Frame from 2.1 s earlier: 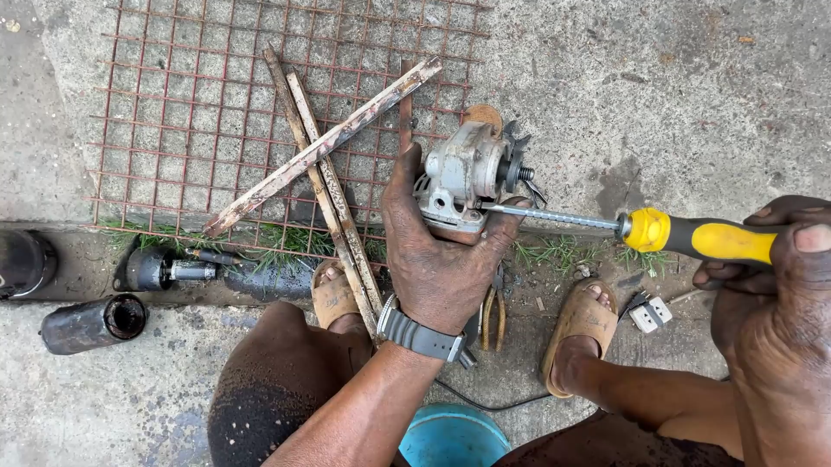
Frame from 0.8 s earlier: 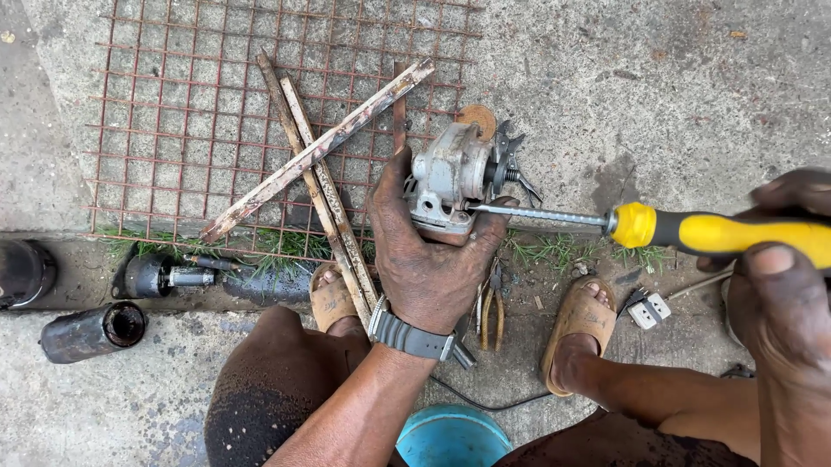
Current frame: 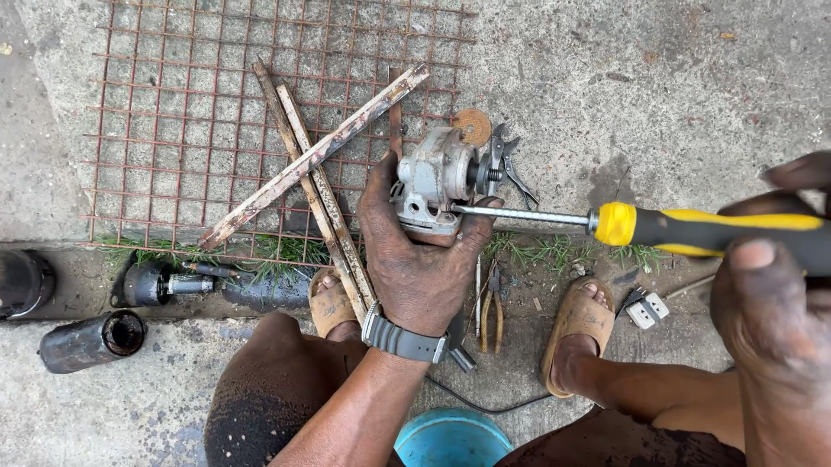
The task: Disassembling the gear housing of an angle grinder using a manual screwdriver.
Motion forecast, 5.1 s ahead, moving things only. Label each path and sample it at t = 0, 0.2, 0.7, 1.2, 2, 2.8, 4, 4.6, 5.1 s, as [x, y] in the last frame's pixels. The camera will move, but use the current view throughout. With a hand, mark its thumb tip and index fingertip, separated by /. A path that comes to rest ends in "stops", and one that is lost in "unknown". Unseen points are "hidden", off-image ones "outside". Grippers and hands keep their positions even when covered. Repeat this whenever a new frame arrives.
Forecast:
orange angle grinder with silver gear housing: [434, 185] [436, 185] [435, 182] [445, 191] [451, 197] [465, 220] [589, 373] [605, 370] [603, 366]
yellow and black screwdriver: [639, 226] [640, 226] [631, 227] [672, 213] [655, 215] [681, 233] outside outside outside
left hand: [489, 213]/[392, 160] [488, 212]/[394, 159] [486, 212]/[394, 157] [501, 219]/[412, 160] [501, 231]/[418, 161] [493, 248]/[453, 180] [595, 407]/[603, 337] [647, 419]/[609, 328] [634, 404]/[588, 311]
right hand: [753, 239]/[712, 249] [756, 283]/[825, 142] [731, 244]/[786, 167] [792, 244]/[812, 215] [780, 224]/[781, 210] [790, 250]/[803, 211] outside outside outside

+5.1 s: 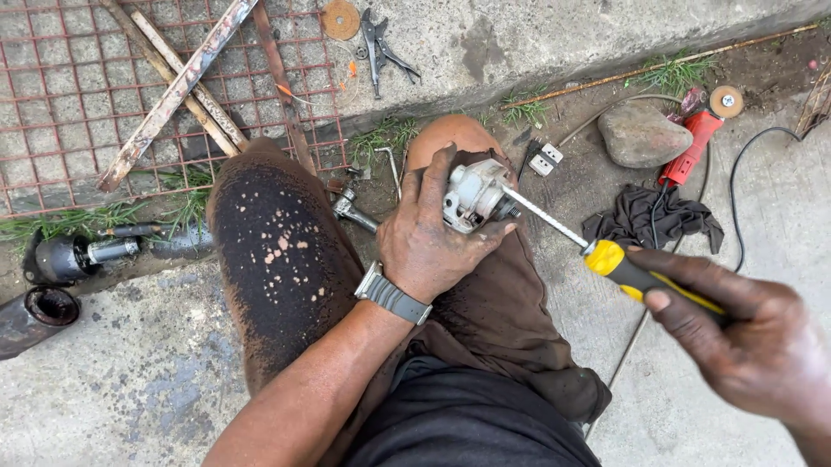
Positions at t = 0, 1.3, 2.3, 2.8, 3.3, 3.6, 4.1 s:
yellow and black screwdriver: [615, 265] [626, 246] [615, 252] [616, 251] [621, 247] [628, 226] [633, 204]
left hand: [507, 224]/[444, 148] [490, 218]/[422, 142] [493, 222]/[448, 158] [495, 222]/[455, 156] [495, 216]/[449, 156] stops
right hand: [654, 308]/[642, 261] [672, 285]/[666, 233] [643, 292]/[639, 261] [647, 293]/[645, 260] [650, 281]/[658, 254] [661, 266]/[661, 218] [675, 233]/[681, 196]

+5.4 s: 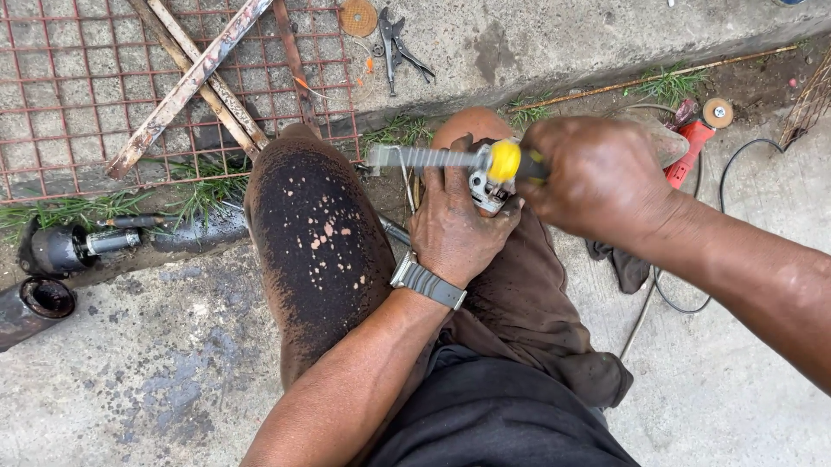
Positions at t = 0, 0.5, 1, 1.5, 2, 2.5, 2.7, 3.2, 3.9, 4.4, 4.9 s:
orange angle grinder with silver gear housing: [487, 191] [491, 188] [494, 181] [492, 185] [495, 179] [496, 178] [495, 179] [494, 179] [492, 177] [452, 174] [420, 190]
yellow and black screwdriver: [514, 162] [517, 154] [526, 137] [518, 153] [531, 132] [537, 129] [531, 135] [529, 133] [532, 130] [579, 78] [566, 272]
left hand: [513, 204]/[465, 142] [516, 206]/[466, 143] [516, 203]/[465, 139] [517, 206]/[465, 140] [520, 202]/[465, 139] [519, 198]/[464, 139] [519, 201]/[465, 139] [519, 202]/[470, 143] [518, 203]/[472, 145] [487, 184]/[442, 131] [451, 200]/[395, 141]
right hand: [532, 181]/[541, 154] [519, 180]/[541, 157] [522, 172]/[540, 151] [530, 179]/[539, 150] [519, 167]/[537, 152] [525, 167]/[542, 158] [522, 164]/[546, 157] [514, 161]/[537, 152] [512, 158]/[532, 146] [570, 141]/[574, 91] [581, 318]/[580, 274]

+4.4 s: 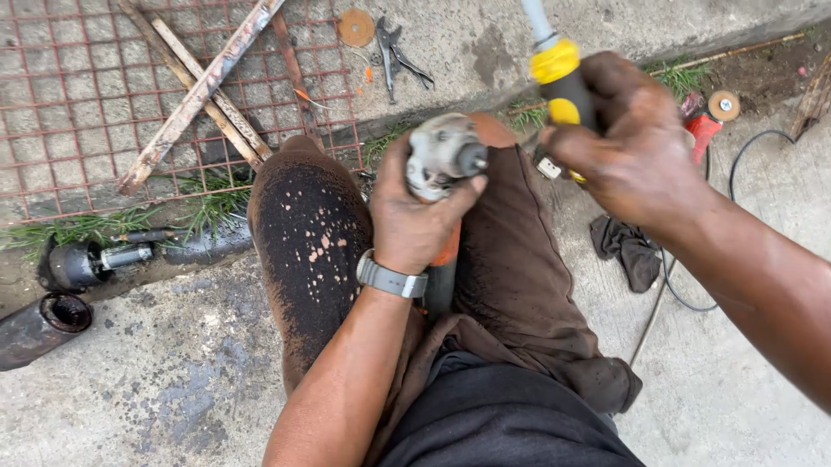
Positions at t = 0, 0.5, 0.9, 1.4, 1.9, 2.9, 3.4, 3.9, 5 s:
orange angle grinder with silver gear housing: [441, 175] [410, 193] [413, 200] [407, 198] [416, 199] [417, 200] [421, 202] [445, 206] [457, 233]
yellow and black screwdriver: [560, 75] [561, 267] [543, 276] [541, 281] [550, 286] [549, 287] [554, 288] [609, 279] [580, 273]
left hand: [477, 184]/[430, 133] [442, 201]/[383, 146] [451, 224]/[382, 149] [454, 226]/[375, 152] [464, 223]/[386, 151] [464, 224]/[387, 151] [464, 226]/[392, 155] [479, 231]/[423, 161] [489, 252]/[468, 201]
right hand: [555, 137]/[556, 87] [577, 313]/[575, 269] [578, 310]/[552, 276] [576, 311]/[545, 283] [587, 315]/[554, 289] [585, 314]/[555, 289] [592, 317]/[558, 293] [655, 305]/[620, 277] [612, 288]/[582, 282]

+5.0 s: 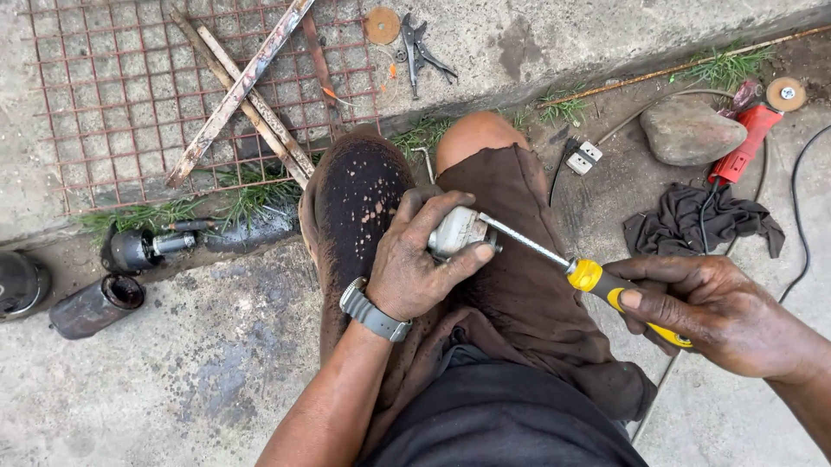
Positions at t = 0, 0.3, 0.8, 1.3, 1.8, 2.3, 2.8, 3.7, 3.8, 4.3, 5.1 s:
orange angle grinder with silver gear housing: [457, 235] [449, 239] [455, 248] [456, 253] [451, 246] [454, 249] [442, 247] [430, 251] [422, 253] [436, 220] [429, 206]
yellow and black screwdriver: [595, 280] [588, 279] [596, 283] [591, 273] [584, 256] [590, 262] [576, 248] [570, 285] [592, 289] [544, 236] [479, 320]
left hand: [488, 256]/[470, 203] [474, 255]/[466, 213] [475, 258]/[479, 226] [449, 226]/[467, 223] [434, 212]/[455, 216] [442, 220]/[461, 220] [430, 211]/[449, 215] [411, 206]/[432, 212] [405, 194]/[431, 208] [352, 141]/[409, 158] [441, 304]/[456, 284]
right hand: [628, 299]/[598, 289] [625, 300]/[594, 277] [635, 297]/[603, 279] [624, 299]/[602, 266] [611, 275]/[603, 233] [623, 284]/[608, 254] [602, 264]/[595, 230] [600, 319]/[591, 275] [632, 321]/[604, 276] [563, 263]/[551, 236] [486, 348]/[466, 303]

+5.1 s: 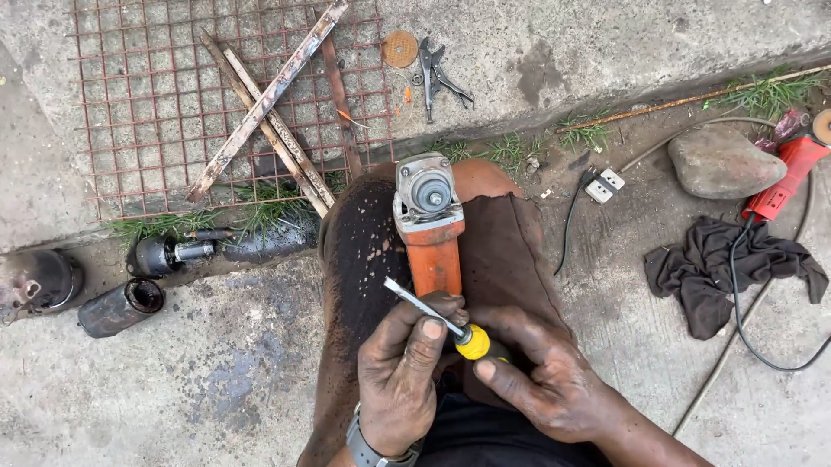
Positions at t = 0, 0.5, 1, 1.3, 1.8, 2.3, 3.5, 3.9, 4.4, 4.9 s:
orange angle grinder with silver gear housing: [431, 227] [431, 227] [441, 227] [458, 222] [437, 233] [430, 251] [460, 243] [468, 243] [470, 240] [465, 234]
yellow and black screwdriver: [475, 344] [474, 341] [581, 299] [585, 303] [595, 305] [571, 342] [584, 329] [605, 333] [640, 304] [634, 289]
left hand: [437, 326]/[454, 306] [403, 309]/[432, 295] [475, 262]/[403, 204] [488, 252]/[420, 199] [475, 260]/[429, 216] [469, 272]/[395, 226] [485, 276]/[438, 226] [491, 274]/[438, 227] [491, 267]/[439, 226] [488, 262]/[432, 224]
right hand: [482, 371]/[466, 324] [488, 386]/[479, 333] [586, 346]/[592, 302] [590, 348]/[597, 304] [598, 356]/[608, 306] [586, 392]/[589, 342] [594, 378]/[608, 338] [614, 380]/[639, 343] [672, 340]/[674, 297] [678, 320]/[646, 295]

